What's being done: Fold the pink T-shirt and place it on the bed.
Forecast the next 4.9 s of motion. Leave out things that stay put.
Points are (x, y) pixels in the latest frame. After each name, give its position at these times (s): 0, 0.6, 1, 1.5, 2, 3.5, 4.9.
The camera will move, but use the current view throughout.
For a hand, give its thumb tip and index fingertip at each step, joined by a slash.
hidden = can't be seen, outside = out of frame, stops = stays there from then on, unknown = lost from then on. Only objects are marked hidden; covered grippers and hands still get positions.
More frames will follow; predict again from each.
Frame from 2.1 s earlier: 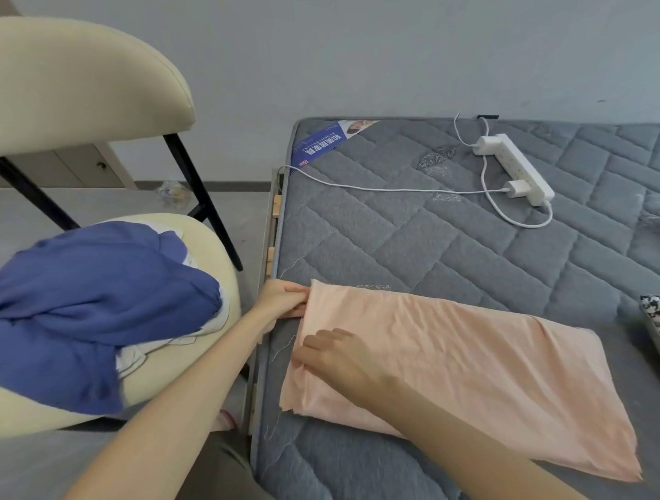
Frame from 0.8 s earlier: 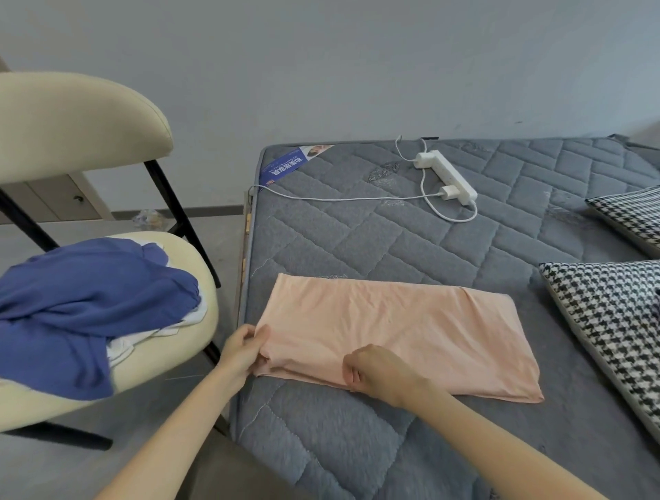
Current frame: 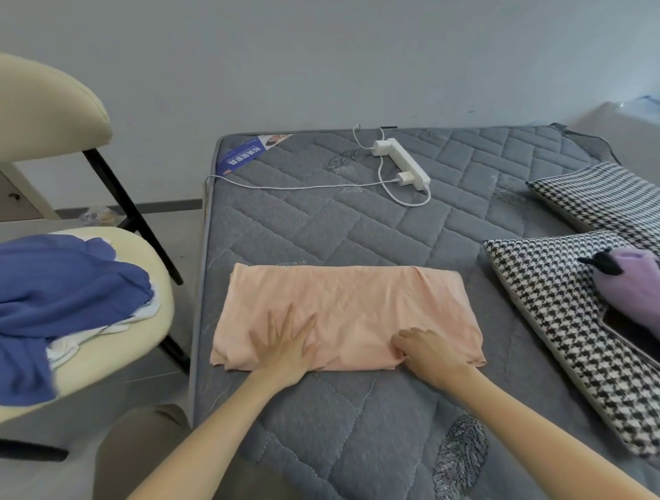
pink T-shirt: (349, 314) (348, 316) (345, 318) (334, 319) (336, 322) (342, 318) (327, 305)
left hand: (317, 340)/(315, 313) (322, 308)/(317, 282) (322, 299)/(312, 274) (374, 288)/(377, 263) (382, 292)/(376, 270) (264, 296)/(251, 275) (238, 280)/(231, 263)
right hand: (406, 350)/(397, 346) (373, 320)/(362, 296) (373, 296)/(373, 274) (443, 268)/(449, 269) (468, 269)/(467, 276) (368, 321)/(371, 295) (261, 244)/(264, 235)

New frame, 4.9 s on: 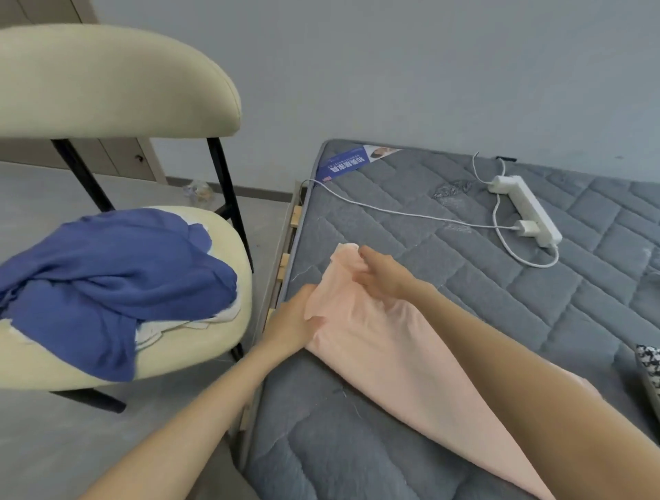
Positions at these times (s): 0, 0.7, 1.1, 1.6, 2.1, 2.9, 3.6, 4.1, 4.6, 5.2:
pink T-shirt: (418, 371) (448, 48) (446, 241) (410, 378) (406, 382) (389, 340) (391, 343) (392, 342) (394, 344) (399, 430)
left hand: (327, 313)/(322, 290) outside (373, 241)/(400, 228) (368, 476)/(375, 474) (367, 410)/(351, 391) (351, 333)/(334, 333) (376, 378)/(367, 340) (374, 436)/(380, 375) (336, 399)/(367, 378) (344, 399)/(332, 423)
right hand: (355, 274)/(361, 265) outside (511, 247)/(500, 239) (487, 485)/(480, 477) (470, 416)/(472, 422) (446, 345)/(458, 360) (460, 376)/(461, 364) (421, 433)/(418, 376) (450, 430)/(431, 382) (478, 431)/(479, 459)

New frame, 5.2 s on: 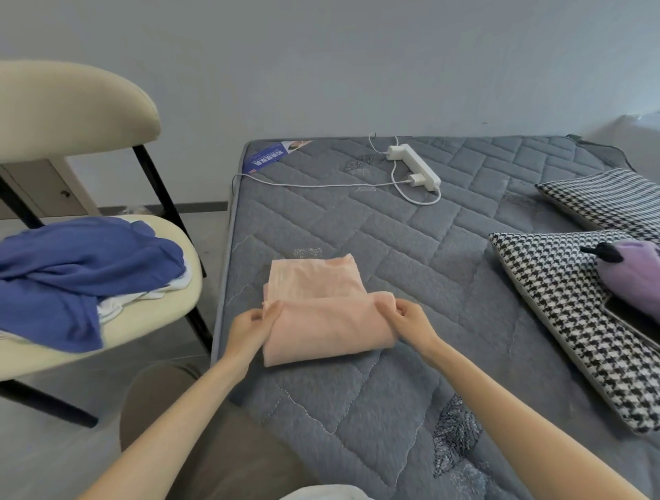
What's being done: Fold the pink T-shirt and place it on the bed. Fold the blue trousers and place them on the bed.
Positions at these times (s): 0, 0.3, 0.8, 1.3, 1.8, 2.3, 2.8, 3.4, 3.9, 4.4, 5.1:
pink T-shirt: (325, 314) (323, 311) (316, 303) (307, 312) (313, 309) (318, 305) (368, 282) (366, 289) (366, 290) (372, 285) (380, 269)
left hand: (279, 302)/(274, 322) (280, 296)/(281, 295) (272, 262)/(274, 266) (259, 276)/(258, 290) (276, 278)/(257, 288) (277, 273)/(270, 285) (328, 258)/(321, 246) (331, 269)/(326, 257) (330, 262)/(325, 257) (323, 263)/(321, 263) (244, 253)/(248, 245)
right hand: (378, 300)/(386, 323) (371, 277)/(371, 285) (350, 244)/(352, 252) (324, 276)/(319, 261) (333, 276)/(346, 258) (347, 260)/(354, 244) (410, 266)/(414, 249) (345, 243)/(349, 248) (349, 237)/(345, 236) (344, 251)/(340, 236) (299, 230)/(293, 217)

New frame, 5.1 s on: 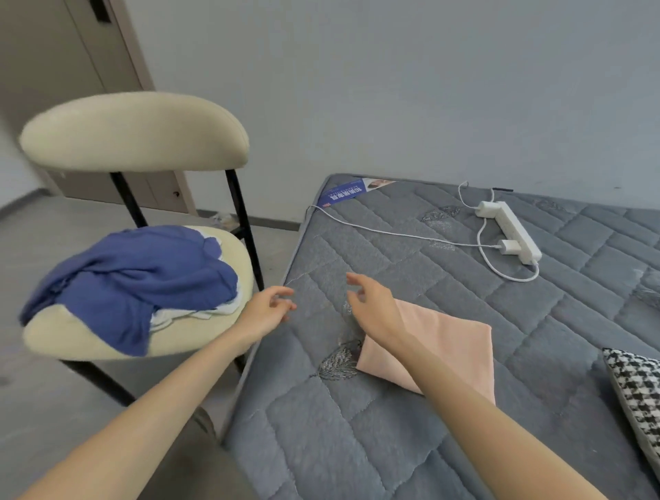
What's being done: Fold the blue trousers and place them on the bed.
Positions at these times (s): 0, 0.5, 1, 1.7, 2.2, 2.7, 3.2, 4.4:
blue trousers: (134, 278) (134, 278) (134, 278) (89, 262) outside outside outside outside
left hand: (287, 301)/(294, 292) (152, 304)/(153, 284) (146, 330)/(136, 305) (122, 312)/(81, 274) outside outside unknown
right hand: (350, 290)/(347, 273) (231, 292)/(230, 272) (202, 283)/(219, 261) (90, 205)/(76, 214) outside outside outside unknown

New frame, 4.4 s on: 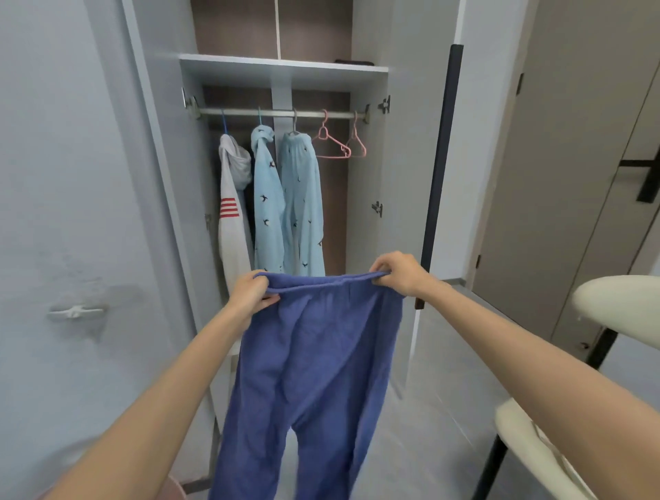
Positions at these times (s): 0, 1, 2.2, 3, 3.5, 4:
blue trousers: (309, 376) (436, 361) (433, 381) (432, 383) (402, 379) (406, 371)
left hand: (261, 289)/(276, 282) (376, 271)/(366, 257) (456, 268)/(462, 261) (429, 268)/(439, 262) (414, 255)/(419, 254) (374, 236)/(371, 239)
right hand: (375, 277)/(371, 277) (496, 242)/(489, 254) (462, 269)/(476, 260) (458, 286)/(461, 281) (428, 322)/(426, 302) (445, 252)/(447, 243)

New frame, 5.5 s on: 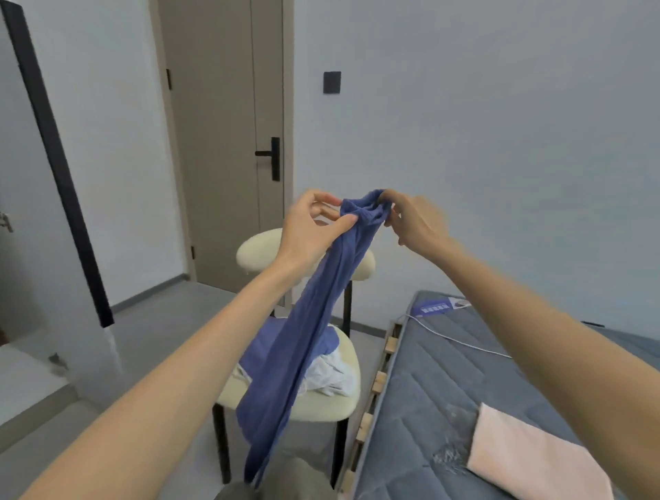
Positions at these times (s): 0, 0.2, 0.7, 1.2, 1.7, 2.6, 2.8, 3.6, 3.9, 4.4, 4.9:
blue trousers: (299, 335) (401, 359) (595, 397) outside outside (490, 498) (491, 491) outside outside outside outside
left hand: (355, 216)/(339, 204) (470, 226)/(451, 213) outside outside (536, 483)/(532, 469) (504, 461)/(512, 456) (622, 472)/(627, 460) outside outside outside outside
right hand: (398, 211)/(382, 202) (505, 233)/(478, 219) outside outside (593, 432)/(566, 418) (534, 417)/(522, 415) (647, 427)/(640, 423) outside outside outside outside

